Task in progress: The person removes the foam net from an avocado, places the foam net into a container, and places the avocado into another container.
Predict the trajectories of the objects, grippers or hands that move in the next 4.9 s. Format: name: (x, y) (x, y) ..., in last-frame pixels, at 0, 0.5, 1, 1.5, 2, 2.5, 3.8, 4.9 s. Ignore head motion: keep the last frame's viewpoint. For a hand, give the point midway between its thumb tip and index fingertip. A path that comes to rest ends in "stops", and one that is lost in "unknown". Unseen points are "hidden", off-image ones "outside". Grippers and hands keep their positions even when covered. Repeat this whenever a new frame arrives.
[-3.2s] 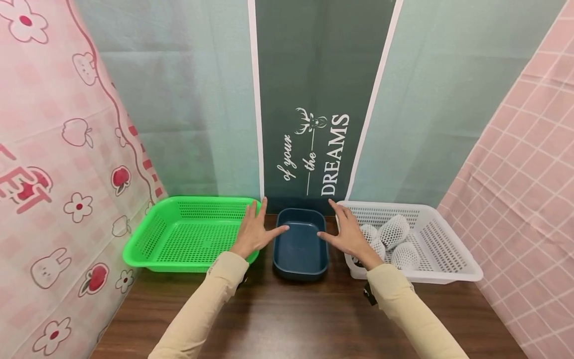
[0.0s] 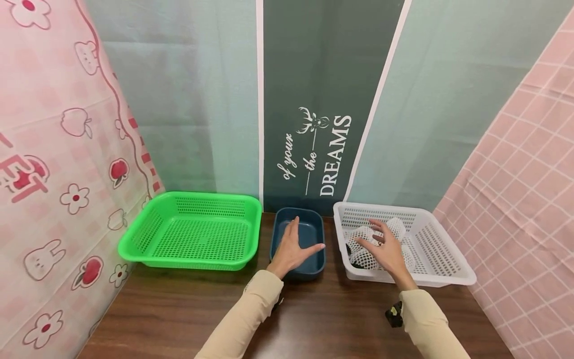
left hand: (316, 232) (320, 237) (325, 240) (330, 244) unknown
right hand: (372, 231) (379, 231) (385, 234) (389, 237) (392, 239) (393, 241) (403, 249) (418, 254)

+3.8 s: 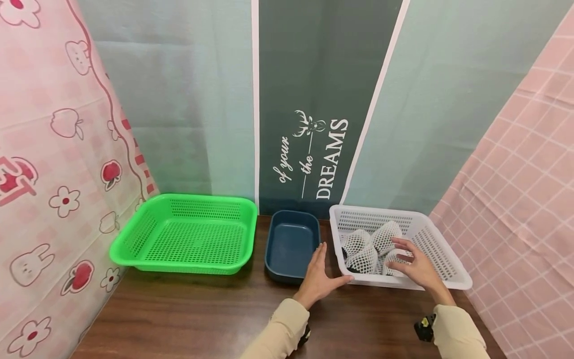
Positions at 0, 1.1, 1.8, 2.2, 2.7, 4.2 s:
left hand: (345, 261) (349, 262) (353, 263) stops
right hand: (399, 254) (414, 258) (418, 261) (419, 256) (417, 259) (395, 259)

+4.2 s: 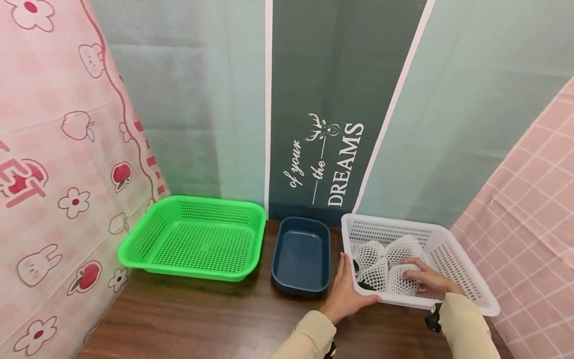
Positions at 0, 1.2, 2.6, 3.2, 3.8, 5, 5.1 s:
white foam net: (403, 279) (407, 279) (416, 274) (415, 268) (411, 265) (386, 260) (385, 260)
dark green avocado: (403, 280) (407, 280) (416, 275) (416, 269) (411, 266) (388, 260) (386, 260)
left hand: (370, 277) (370, 278) (375, 272) (371, 264) (372, 254) (361, 248) (361, 249)
right hand: (411, 274) (417, 276) (429, 267) (431, 262) (426, 261) (402, 257) (401, 256)

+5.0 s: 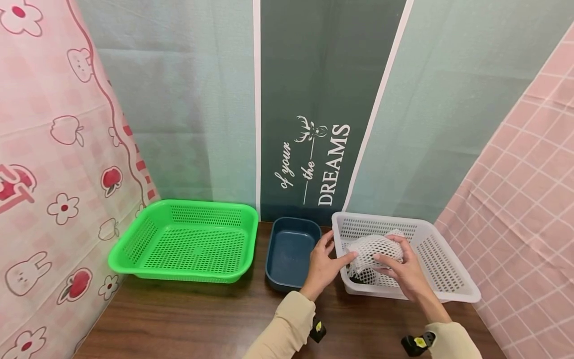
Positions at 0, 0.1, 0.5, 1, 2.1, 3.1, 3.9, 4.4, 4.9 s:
white foam net: (375, 251) (373, 251) (367, 252) (360, 253) (348, 254) (337, 258) (325, 264) (317, 269) (310, 275)
dark green avocado: (377, 251) (375, 251) (369, 252) (362, 253) (350, 254) (338, 259) (326, 265) (317, 270) (310, 276)
left hand: (352, 243) (352, 243) (352, 245) (351, 245) (344, 247) (332, 251) (322, 258) (314, 264) (306, 270)
right hand: (389, 250) (389, 249) (381, 249) (374, 251) (363, 253) (357, 256) (346, 266) (338, 271) (330, 278)

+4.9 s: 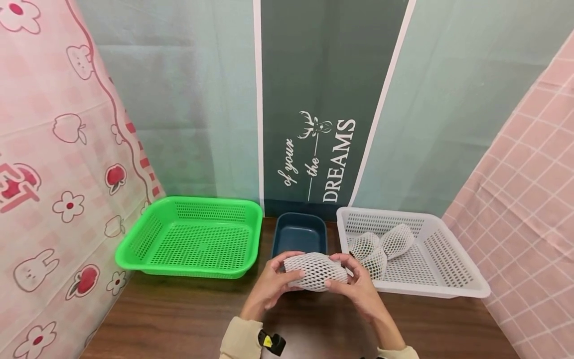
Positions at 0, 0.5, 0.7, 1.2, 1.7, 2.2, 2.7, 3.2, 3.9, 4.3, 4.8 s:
white foam net: (315, 271) (309, 278) (307, 282) (303, 292) (301, 301) (298, 308) (296, 309) (296, 314) stops
dark green avocado: (315, 272) (309, 279) (307, 283) (303, 293) (301, 302) (298, 308) (296, 310) (296, 315) stops
left hand: (311, 266) (304, 274) (303, 278) (298, 289) (295, 298) (293, 305) (290, 306) (286, 305) (284, 312) stops
right hand: (335, 275) (328, 282) (326, 286) (322, 296) (319, 305) (316, 312) stops

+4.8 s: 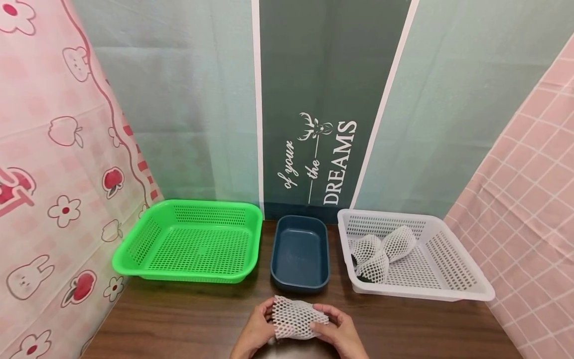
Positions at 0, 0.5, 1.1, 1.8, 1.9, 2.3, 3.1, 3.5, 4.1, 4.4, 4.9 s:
white foam net: (298, 319) (304, 317) (307, 319) (309, 310) (309, 304) (308, 286) (301, 259) (299, 259) (294, 257) (291, 260) (290, 264)
dark green avocado: (295, 319) (281, 315) (278, 317) (253, 304) (250, 300) (237, 287) (225, 253) (227, 242) (230, 243) (231, 247) (233, 253)
left hand: (288, 318) (283, 316) (288, 322) (261, 309) (257, 305) (245, 290) (234, 256) (235, 245) (236, 247) (238, 250) (239, 257)
right hand: (318, 320) (326, 318) (329, 321) (334, 310) (332, 306) (331, 287) (320, 259) (316, 257) (310, 257) (307, 263) (306, 267)

